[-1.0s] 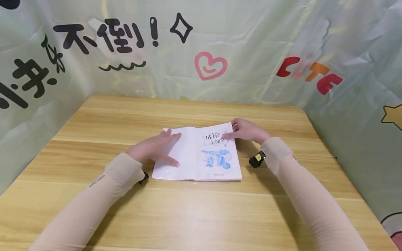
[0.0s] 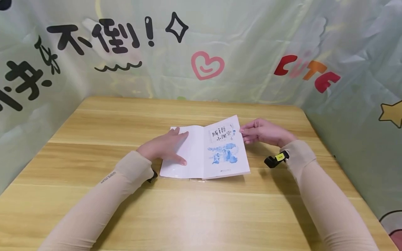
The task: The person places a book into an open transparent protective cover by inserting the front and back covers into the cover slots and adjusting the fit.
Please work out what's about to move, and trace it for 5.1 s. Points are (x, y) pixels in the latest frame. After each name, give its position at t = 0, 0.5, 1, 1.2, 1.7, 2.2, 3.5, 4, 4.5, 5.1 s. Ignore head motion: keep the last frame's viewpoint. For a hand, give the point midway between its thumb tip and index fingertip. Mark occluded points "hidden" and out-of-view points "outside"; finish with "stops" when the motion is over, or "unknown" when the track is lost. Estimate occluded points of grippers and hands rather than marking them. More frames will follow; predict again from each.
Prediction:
yellow paperback book: (205, 151) (204, 149) (204, 148) (202, 148) (198, 147) (191, 147) (183, 150) stops
left hand: (190, 147) (189, 154) (189, 154) (188, 153) (187, 145) (184, 129) (176, 138) (173, 139) (172, 137) (170, 142)
right hand: (242, 134) (238, 127) (227, 122) (221, 121) (213, 119) (201, 120) (186, 126) (195, 126) stops

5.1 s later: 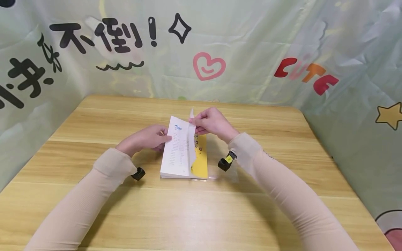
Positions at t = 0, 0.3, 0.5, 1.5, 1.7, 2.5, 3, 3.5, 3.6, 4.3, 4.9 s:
transparent plastic book cover: (210, 156) (210, 156) (210, 156) (210, 156) (210, 156) (210, 156) (210, 156) (218, 155) stops
left hand: (172, 141) (171, 140) (172, 139) (159, 141) (166, 135) (204, 134) (204, 138) (204, 140) (204, 141) (203, 146) (205, 147)
right hand: (194, 124) (198, 124) (202, 124) (208, 127) (208, 129) (210, 133) (209, 137) (223, 149) stops

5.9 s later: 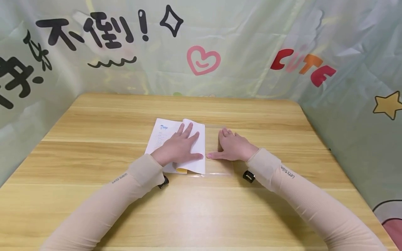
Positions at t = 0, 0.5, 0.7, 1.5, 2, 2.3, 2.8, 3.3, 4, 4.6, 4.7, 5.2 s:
yellow paperback book: (176, 146) (177, 146) (178, 146) (176, 144) (176, 144) (178, 145) (181, 146) (184, 147) (189, 146) (191, 145) (191, 145) (194, 142)

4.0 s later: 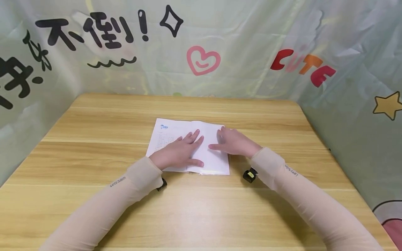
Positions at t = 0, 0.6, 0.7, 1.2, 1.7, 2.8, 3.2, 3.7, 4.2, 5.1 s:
yellow paperback book: (189, 146) (191, 146) (191, 145) (194, 143) (207, 142) (202, 142) stops
transparent plastic book cover: (210, 150) (212, 148) (211, 147) (213, 144) (219, 141) (213, 139) (202, 143) (198, 143) stops
right hand: (218, 142) (229, 135) (230, 140) (232, 143) (244, 133) (225, 120) (207, 136) (205, 146) (224, 157) (224, 150)

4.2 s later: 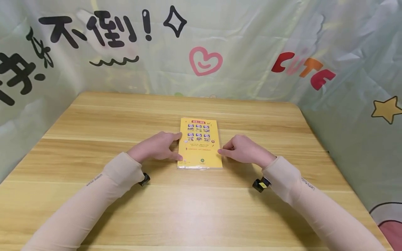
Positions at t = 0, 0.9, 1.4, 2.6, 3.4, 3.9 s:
yellow paperback book: (200, 143) (200, 143) (200, 142) (195, 141) (198, 142) (207, 134)
transparent plastic book cover: (200, 144) (200, 143) (200, 143) (195, 143) (198, 143) (206, 136)
left hand: (186, 146) (186, 147) (185, 147) (209, 118) (210, 117) (217, 106)
right hand: (225, 157) (225, 151) (223, 160) (215, 163) (219, 164) (222, 156)

